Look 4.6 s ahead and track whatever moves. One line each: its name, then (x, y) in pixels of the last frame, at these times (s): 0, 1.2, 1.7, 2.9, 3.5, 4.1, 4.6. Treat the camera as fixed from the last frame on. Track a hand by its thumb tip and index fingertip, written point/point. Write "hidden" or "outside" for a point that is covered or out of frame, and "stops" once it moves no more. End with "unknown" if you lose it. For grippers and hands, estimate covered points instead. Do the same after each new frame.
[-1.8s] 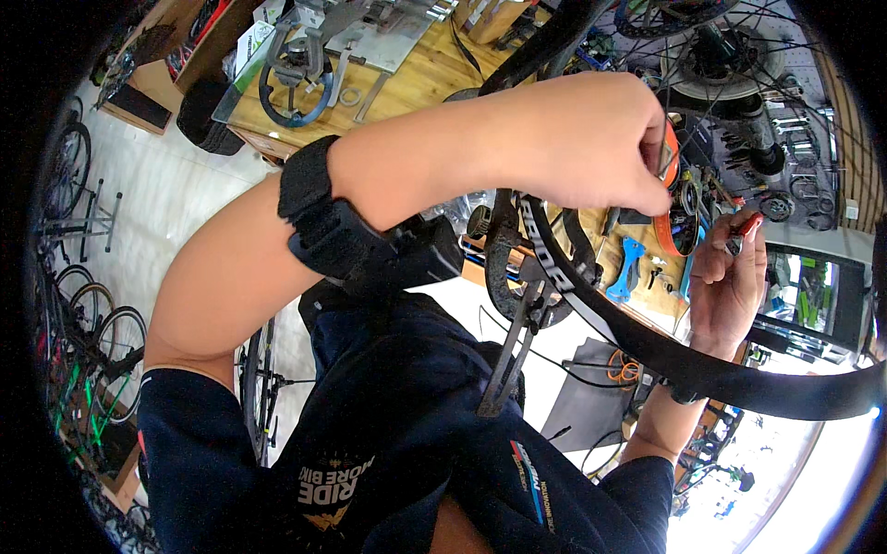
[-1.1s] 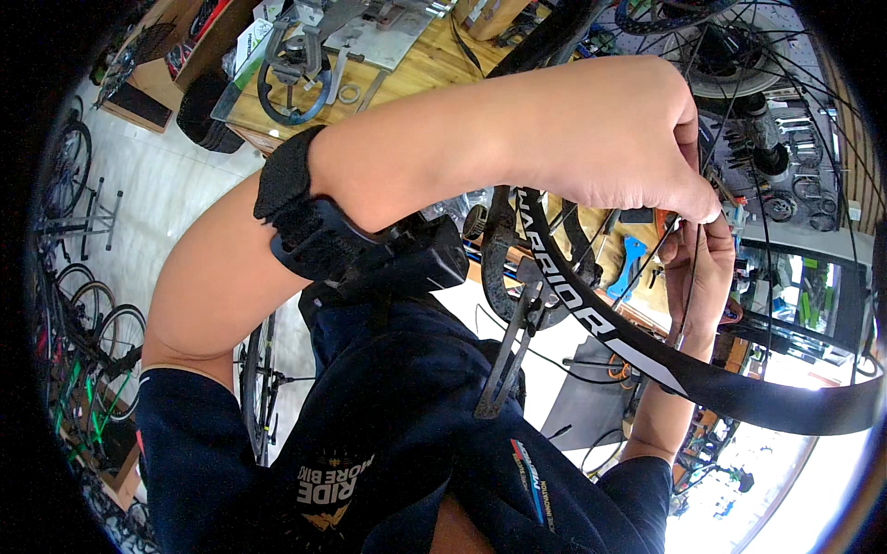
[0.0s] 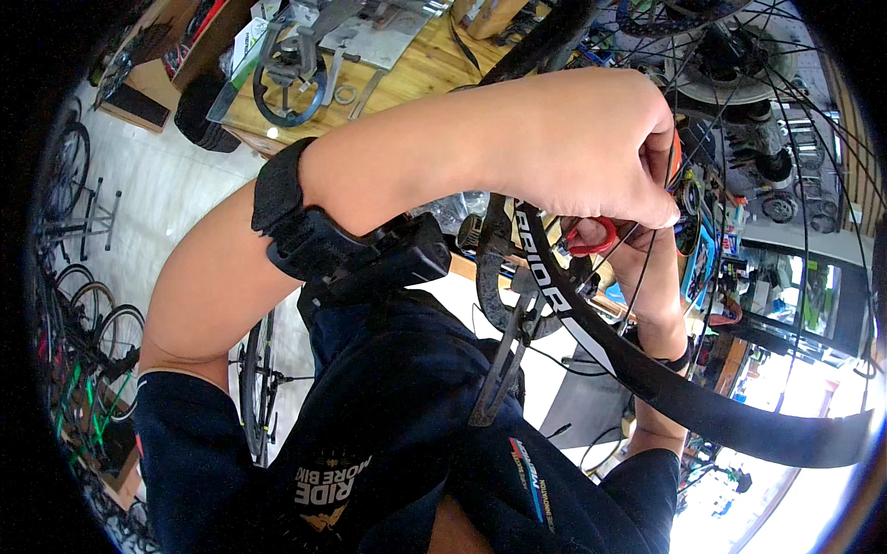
red spoke wrench: (593, 237) (573, 221) (575, 230) (790, 317) (723, 211) (711, 225) (704, 229)
left hand: (662, 215)/(641, 196) (654, 216)/(615, 151) (664, 223)/(621, 168) (671, 198)/(669, 129) (728, 103)/(694, 60) (666, 145)/(625, 158) (648, 113)/(599, 115)
right hand: (584, 221)/(584, 207) (562, 233)/(559, 205) (571, 238)/(564, 211) (834, 274)/(803, 256) (742, 210)/(731, 206) (730, 224)/(719, 226) (724, 226)/(712, 225)

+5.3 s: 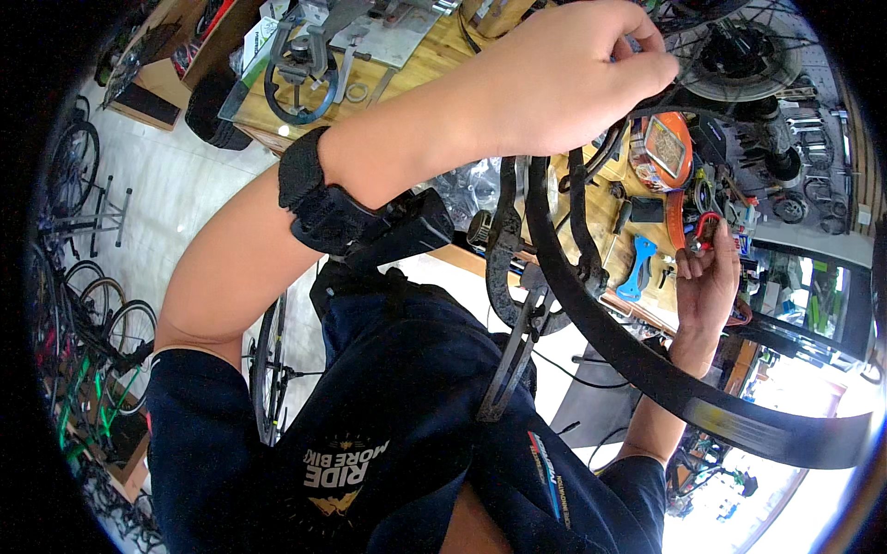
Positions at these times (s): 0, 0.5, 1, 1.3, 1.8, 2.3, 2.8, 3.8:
red spoke wrench: (705, 231) (699, 251) (683, 247) (679, 247) (672, 249) hidden hidden hidden
left hand: (695, 61)/(662, 83) (581, 147)/(534, 133) (489, 220)/(472, 228) stops
right hand: (726, 226)/(714, 224) (725, 236)/(707, 250) (706, 232)/(690, 249) (701, 231)/(687, 248) (695, 234)/(682, 248) (556, 268)/(548, 256) (511, 247)/(491, 240) (522, 252)/(505, 222)

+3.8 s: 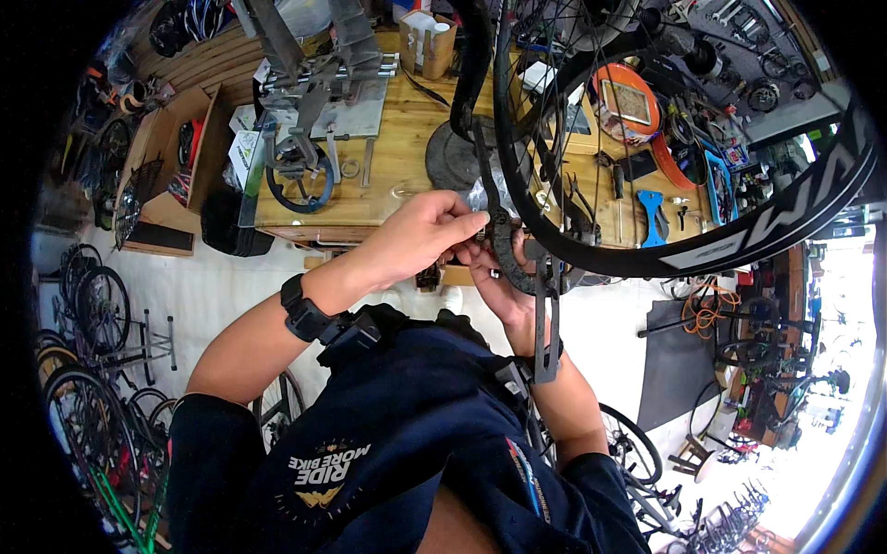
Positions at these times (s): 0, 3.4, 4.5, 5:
black spoked bicycle wheel: (665, 104) (640, 126) (656, 137) (643, 133)
left hand: (483, 219)/(473, 234) (487, 237)/(472, 231) (558, 123)/(540, 152) (749, 191)/(678, 107)
right hand: (520, 238)/(500, 221) (798, 271)/(769, 198) (639, 278)/(630, 280) (615, 324)/(607, 326)

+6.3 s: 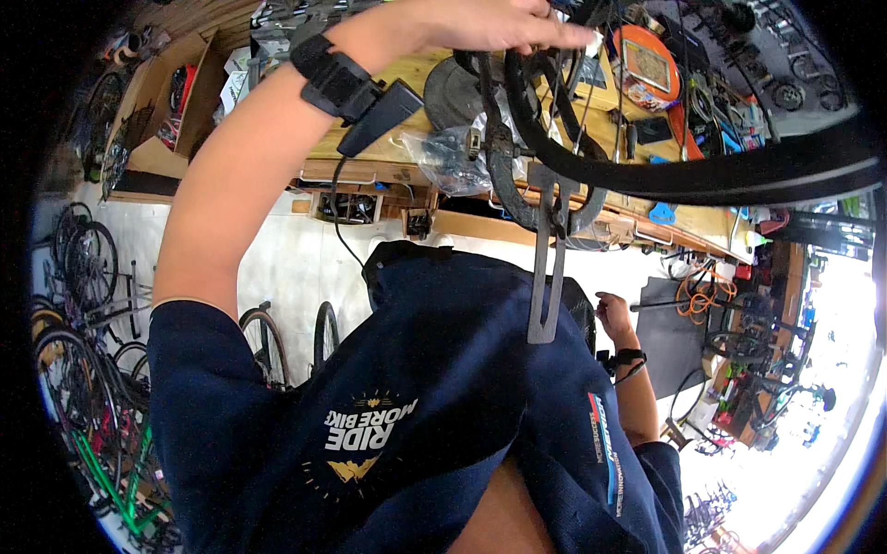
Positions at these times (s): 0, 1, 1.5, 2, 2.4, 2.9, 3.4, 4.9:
black spoked bicycle wheel: (686, 69) (666, 66) (668, 74) (671, 62) (674, 62) (675, 65) (672, 69) (682, 61)
red spoke wrench: hidden (590, 118) (585, 141) (588, 121) (572, 112) (574, 114) (576, 120) (566, 115)
left hand: (605, 40)/(568, 45) (587, 81)/(547, 55) (583, 79)/(544, 57) (585, 81)/(548, 57) (586, 80)/(552, 58) (586, 77)/(551, 53) (589, 81)/(550, 62) (572, 56)/(537, 52)
right hand: (603, 298)/(595, 296) (592, 131)/(577, 93) (576, 120)/(575, 119) (591, 138)/(564, 119) (576, 107)/(548, 105) (573, 117)/(543, 109) (584, 119)/(555, 117) (572, 119)/(572, 113)

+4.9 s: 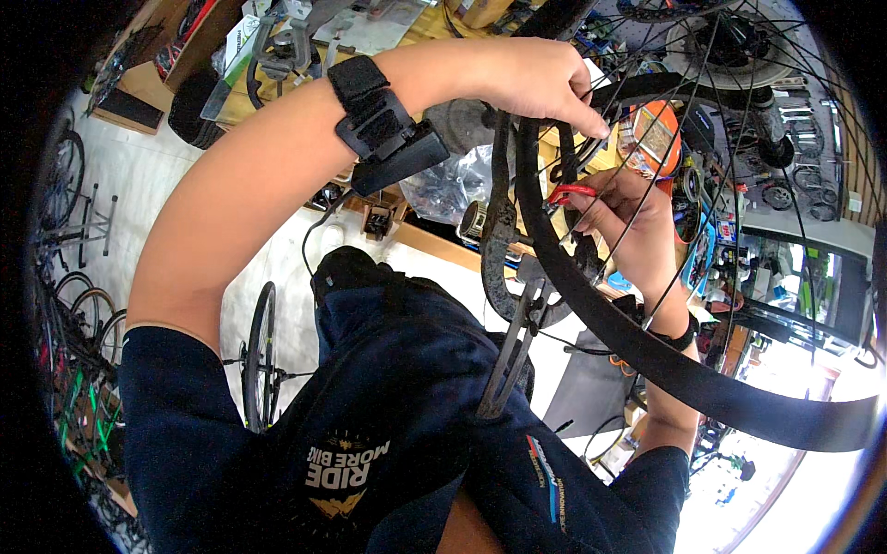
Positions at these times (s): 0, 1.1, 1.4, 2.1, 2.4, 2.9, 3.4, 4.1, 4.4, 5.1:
red spoke wrench: (572, 194) (658, 234) (655, 240) (651, 238) (644, 237) (642, 243) stops
left hand: (602, 138)/(566, 115) (703, 57)/(654, 78) (660, 116)/(646, 80) (781, 179)/(754, 133) (678, 128)/(669, 104) (631, 87)/(583, 94) (632, 96)/(588, 104) (618, 71)/(599, 89) (657, 131)/(650, 120) (760, 99)/(735, 59)
right hand: (577, 200)/(578, 194) (661, 230)/(655, 229) (660, 234)/(655, 234) (655, 235)/(649, 234) (652, 235)/(647, 236) (649, 240)/(643, 237) (645, 241)/(640, 240) stops

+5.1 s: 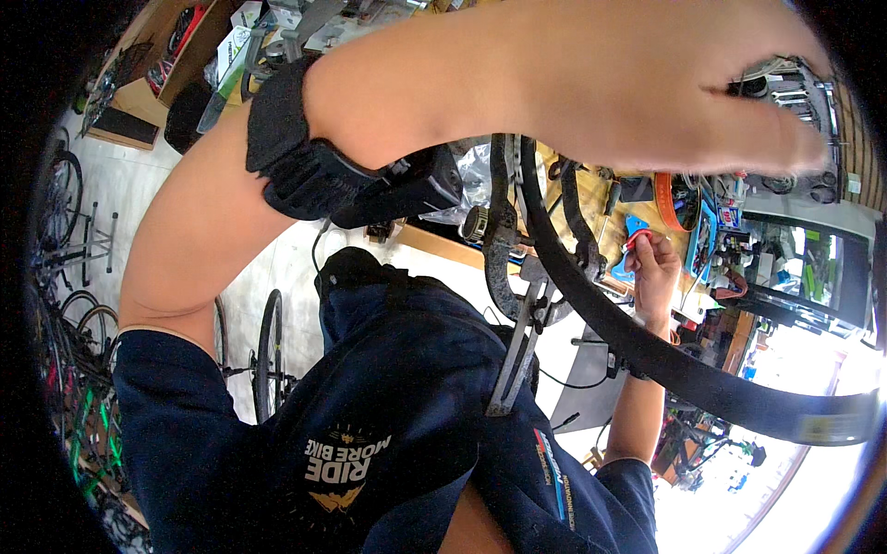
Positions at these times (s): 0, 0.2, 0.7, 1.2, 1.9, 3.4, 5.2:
red spoke wrench: (638, 240) (634, 246) (632, 245) (628, 242) (627, 249) (623, 249) (575, 212)
left hand: (757, 110)/(731, 62) (717, 62)/(680, 32) (636, 165)/(605, 105) (609, 134)/(580, 94) (599, 135)/(588, 130) (631, 156)/(600, 144) (621, 172)/(583, 93)
right hand: (643, 236)/(635, 236) (638, 241)/(632, 239) (636, 241)/(629, 241) (631, 239)/(625, 240) (631, 246)/(625, 246) (630, 245)/(624, 245) (584, 222)/(551, 187)

